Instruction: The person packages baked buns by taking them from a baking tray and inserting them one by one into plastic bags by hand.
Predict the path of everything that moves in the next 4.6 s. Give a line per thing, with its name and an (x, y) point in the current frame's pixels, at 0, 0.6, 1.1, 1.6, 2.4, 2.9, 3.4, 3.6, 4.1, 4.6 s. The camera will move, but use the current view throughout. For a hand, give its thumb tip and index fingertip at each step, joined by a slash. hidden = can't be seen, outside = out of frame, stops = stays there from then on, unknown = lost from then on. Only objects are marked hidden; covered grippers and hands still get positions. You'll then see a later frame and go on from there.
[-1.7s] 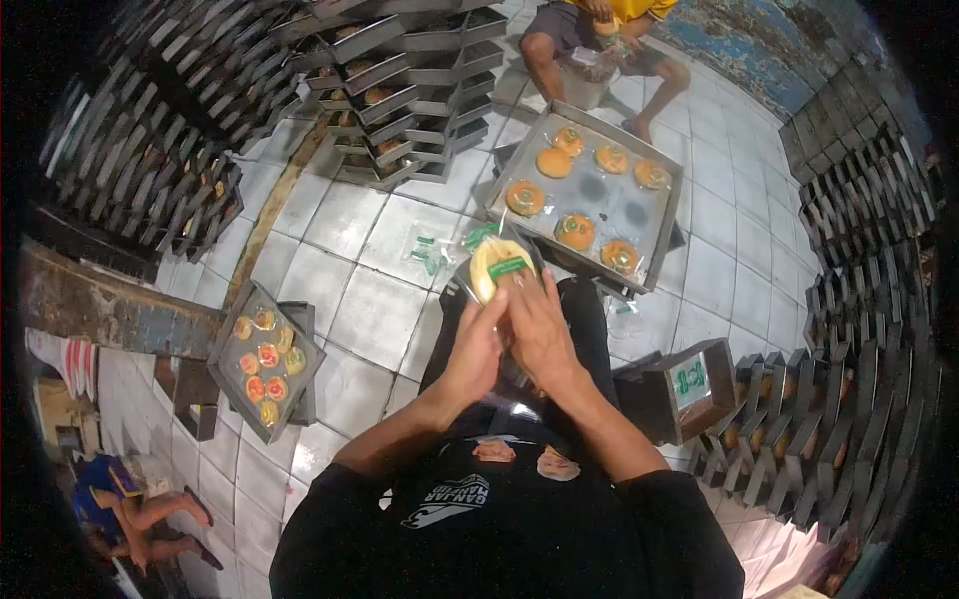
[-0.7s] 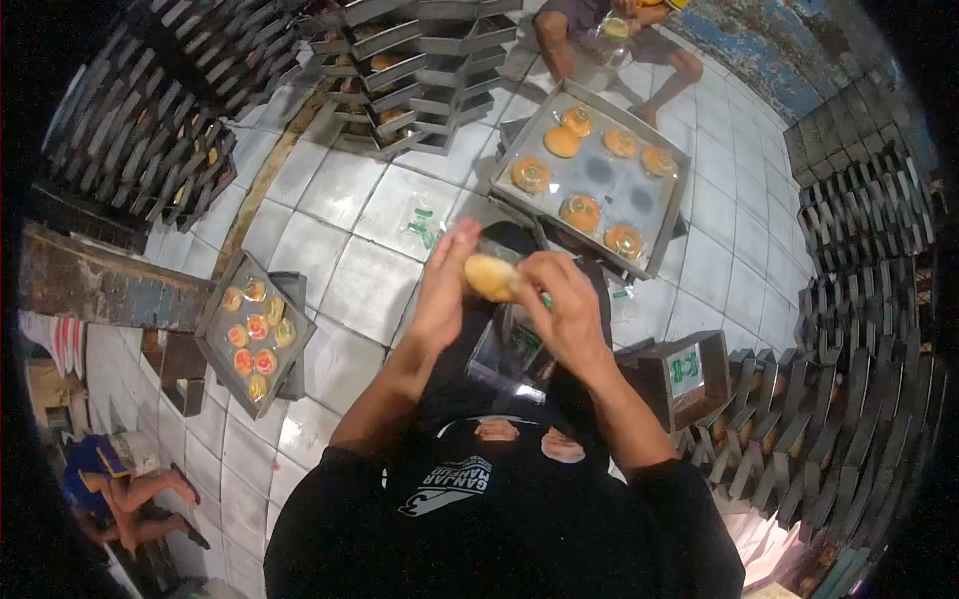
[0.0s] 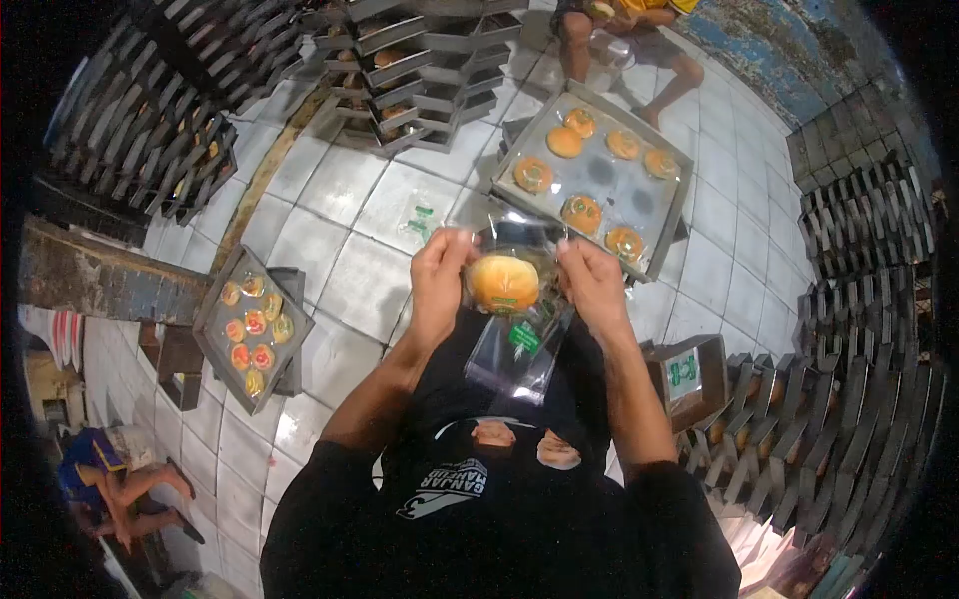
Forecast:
round golden bun: (503, 283) (515, 277) (607, 171) stops
clear plastic bag with green print: (505, 274) (515, 277) (607, 171) stops
round golden bun: (565, 141) (565, 141) (565, 141) (565, 141) (546, 125) (563, 256) (499, 266) (521, 242) (510, 224) (477, 231)
clear plastic bag with green print: hidden hidden (525, 333) (527, 254) (511, 196) (516, 205) (485, 238) (514, 230) (510, 228) (479, 234)
left hand: (464, 237)/(477, 246) (476, 268)/(483, 276) (505, 315)/(519, 300) (506, 270)/(510, 284) (491, 235)/(503, 244) (517, 199)/(526, 209) (480, 233)/(512, 234) (507, 253)/(522, 241) (463, 203)/(516, 198) (436, 214)/(480, 207)
right hand: (563, 243)/(562, 271) (543, 295)/(538, 283) (558, 302)/(568, 266) (629, 240)/(629, 254) (548, 123)/(549, 124) (566, 286)/(579, 255) (506, 312)/(503, 273) (526, 294)/(520, 252) (498, 304)/(507, 297) (488, 381)/(517, 375)

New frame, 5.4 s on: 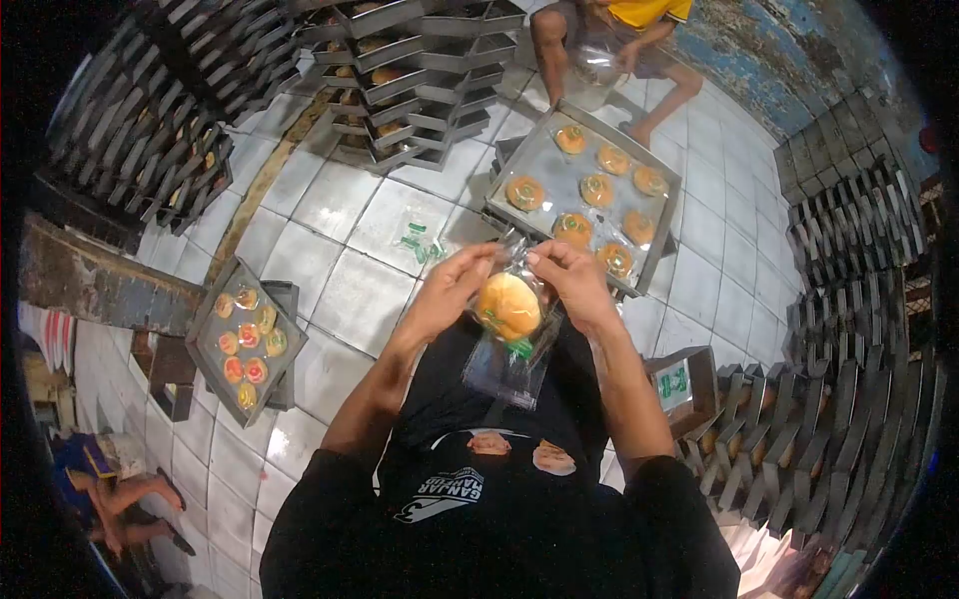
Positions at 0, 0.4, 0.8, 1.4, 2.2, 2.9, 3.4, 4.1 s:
round golden bun: (509, 305) (501, 288) (494, 291) (501, 278) (594, 177) hidden hidden hidden
clear plastic bag with green print: (509, 299) (503, 282) (498, 287) (501, 279) (594, 177) hidden hidden hidden
clear plastic bag with green print: hidden hidden hidden hidden hidden hidden (505, 361) (519, 266)
left hand: (487, 265)/(500, 263) (465, 247)/(483, 258) (472, 242)/(482, 250) (455, 285)/(463, 292) (500, 347)/(501, 345) (495, 369)/(489, 372) (473, 367)/(474, 369) (503, 272)/(504, 288)
right hand: (533, 257)/(529, 263) (560, 238)/(548, 236) (528, 259)/(530, 265) (533, 310)/(527, 312) (569, 337)/(556, 321) (549, 368)/(546, 369) (546, 366)/(546, 368) (645, 302)/(627, 294)

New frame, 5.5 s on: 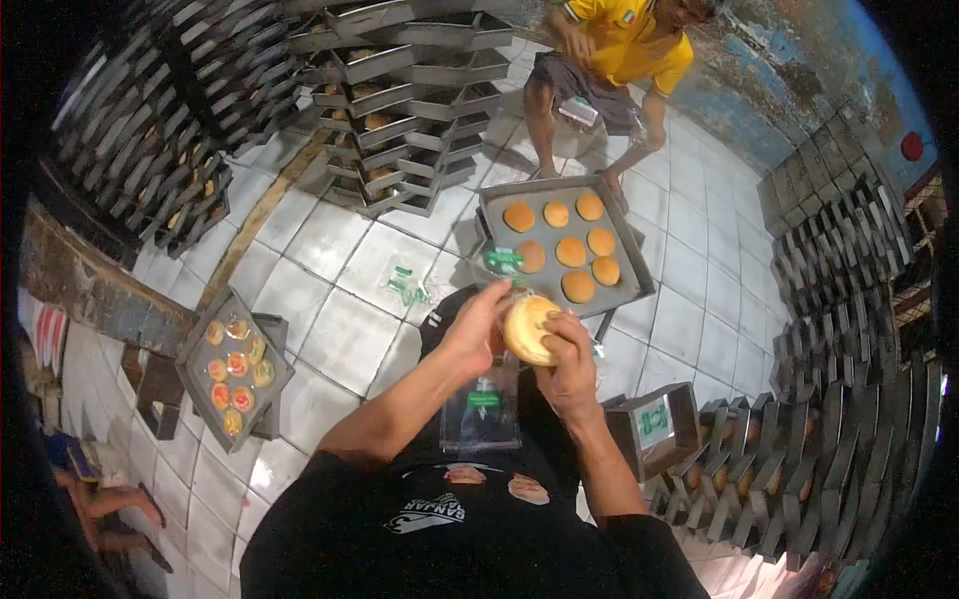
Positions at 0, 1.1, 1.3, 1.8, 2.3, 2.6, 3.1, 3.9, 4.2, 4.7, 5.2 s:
stack of clear plastic bags: (481, 407) (481, 407) (481, 407) (481, 407) (481, 407) (481, 407) (499, 400) (487, 370) (495, 373) (495, 373) hidden
round golden bun: (530, 328) (440, 288) (464, 332) (483, 329) (472, 326) (498, 317) (544, 292) stops
clear plastic bag with green print: (503, 274) (440, 291) (465, 333) (486, 320) (474, 327) (498, 318) (544, 292) stops
clear plastic bag with green print: hidden hidden hidden hidden hidden hidden hidden (554, 346) (488, 296) (465, 273) (431, 251)
left hand: (502, 281)/(527, 292) (407, 268)/(452, 266) (432, 301)/(473, 304) (444, 273)/(454, 290) (426, 321)/(433, 333) (449, 306)/(459, 302) (479, 386)/(493, 368) (478, 376)/(461, 339) (479, 298)/(489, 304) (465, 285)/(471, 287) (435, 263)/(449, 273)
right hand: (533, 351)/(543, 338) (468, 414)/(470, 399) (477, 354)/(479, 334) (515, 281)/(518, 303) (509, 326)/(512, 352) (525, 330)/(512, 343) (528, 385)/(545, 353) (566, 382)/(562, 378) (597, 320)/(588, 309) (526, 243)/(538, 244) (546, 251)/(547, 242)

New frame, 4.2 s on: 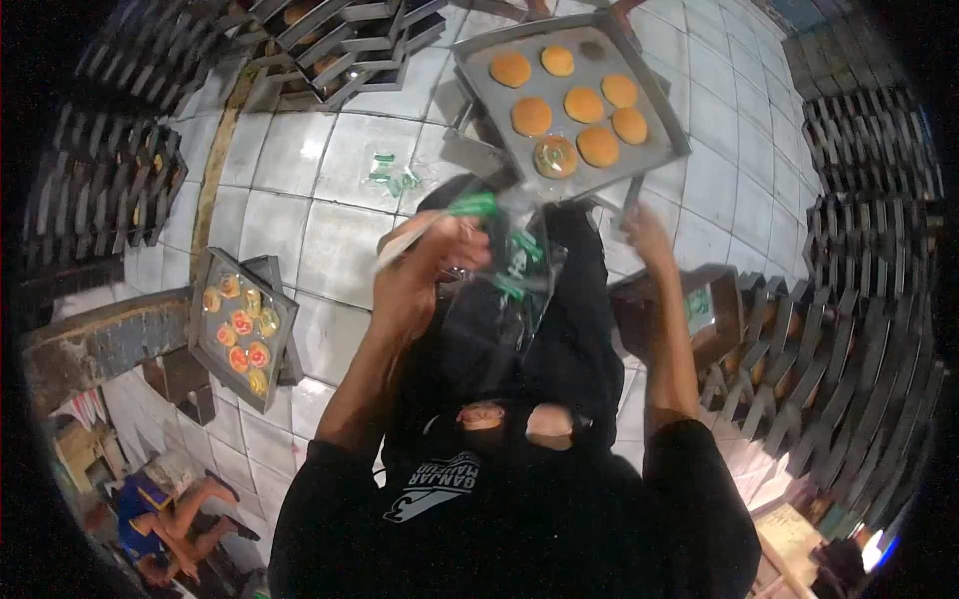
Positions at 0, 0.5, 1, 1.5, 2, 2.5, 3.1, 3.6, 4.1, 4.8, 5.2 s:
round golden bun: (532, 115) (527, 116) (548, 123) (534, 229) (445, 213) (440, 169) (443, 204) (487, 224) (480, 200) (544, 131) (527, 115)
clear plastic bag with green print: (477, 214) (441, 226) (399, 169) (483, 151) (440, 176) (447, 163) (451, 196) (490, 209) (481, 189) (545, 130) (527, 115)
clear plastic bag with green print: hidden hidden (501, 300) (501, 300) (501, 300) (501, 300) (501, 300) (501, 300) (501, 300) (513, 283) (526, 309)
left hand: (462, 225)/(481, 223) (442, 196)/(453, 194) (392, 176)/(418, 179) (472, 186)/(521, 192) (433, 221)/(452, 184) (390, 183)/(427, 163) (356, 225)/(422, 204) (441, 195)/(458, 197) (375, 198)/(398, 205) (499, 280)/(487, 241) (506, 329)/(506, 304)
right hand: (636, 210)/(620, 190) (524, 101)/(541, 100) (557, 127)/(555, 108) (554, 289)/(556, 262) (484, 292)/(464, 246) (460, 374)/(456, 345) (484, 303)/(502, 254) (490, 216)/(504, 210) (531, 171)/(532, 207) (562, 174)/(593, 140) (573, 324)/(569, 301)

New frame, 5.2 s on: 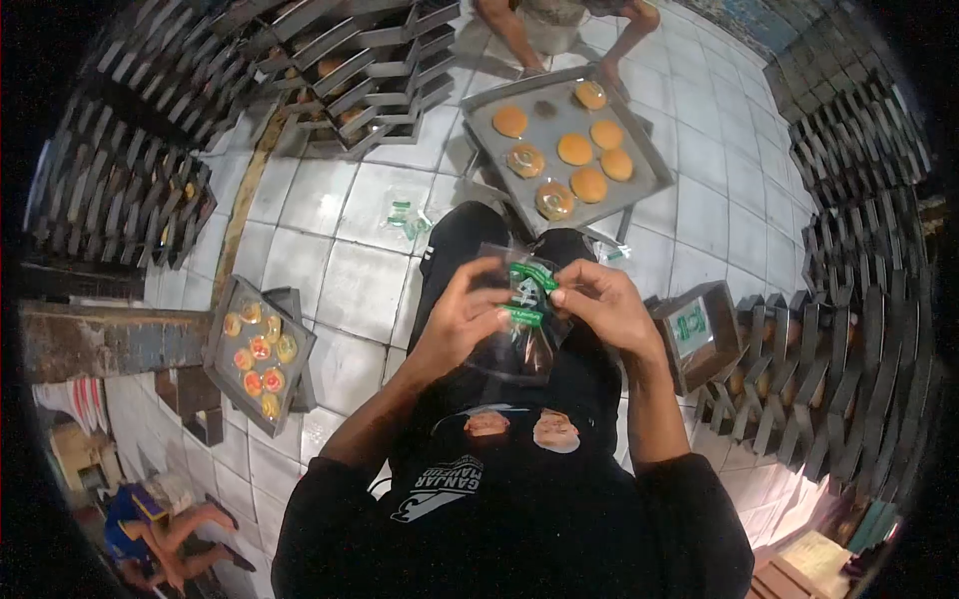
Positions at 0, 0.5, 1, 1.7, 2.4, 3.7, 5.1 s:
round golden bun: (589, 184) (589, 184) (589, 176) (595, 178) (490, 251) (422, 216) (458, 269)
clear plastic bag with green print: (521, 307) (450, 215) (466, 168) (462, 194) (472, 220) (411, 226) (448, 255)
left hand: (500, 302)/(500, 285) (439, 236)/(458, 245) (458, 223)/(468, 239) (439, 228)/(452, 235) (459, 221)/(491, 218) (421, 212)/(439, 203) (396, 226)/(411, 232)
right hand: (555, 297)/(552, 283) (611, 284)/(623, 268) (601, 178)/(607, 175) (610, 175)/(596, 168) (508, 288)/(505, 253) (445, 264)/(436, 235) (499, 206)/(502, 238)

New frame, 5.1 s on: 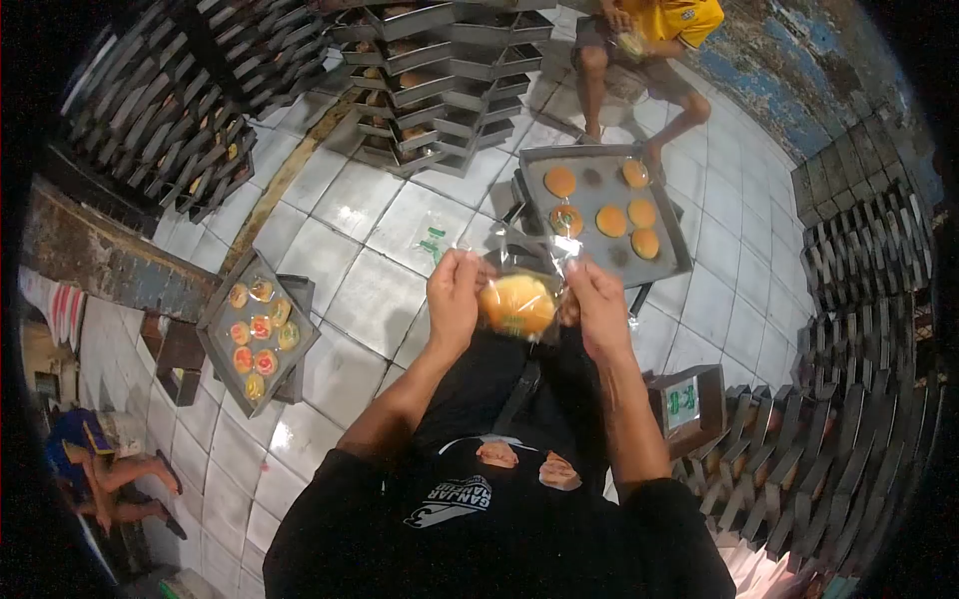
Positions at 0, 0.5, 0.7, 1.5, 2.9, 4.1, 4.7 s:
round golden bun: (517, 304) (511, 278) (504, 310) (512, 299) (605, 252) stops
clear plastic bag with green print: (518, 289) (512, 278) (504, 310) (512, 299) (605, 252) stops
round golden bun: (631, 42) (631, 42) (631, 42) (631, 42) (631, 42) (356, 298) (235, 344)
left hand: (472, 251)/(482, 260) (462, 265)/(468, 273) (466, 303)/(473, 311) (487, 282)/(489, 301) (522, 278)/(524, 271) (351, 294)/(356, 291) (270, 351)/(276, 348)
right hand: (571, 259)/(565, 286) (562, 285)/(562, 311) (533, 335)/(533, 356) (628, 316)/(626, 309) (664, 189)/(637, 192) (478, 296)/(479, 270) (459, 292)/(465, 269)

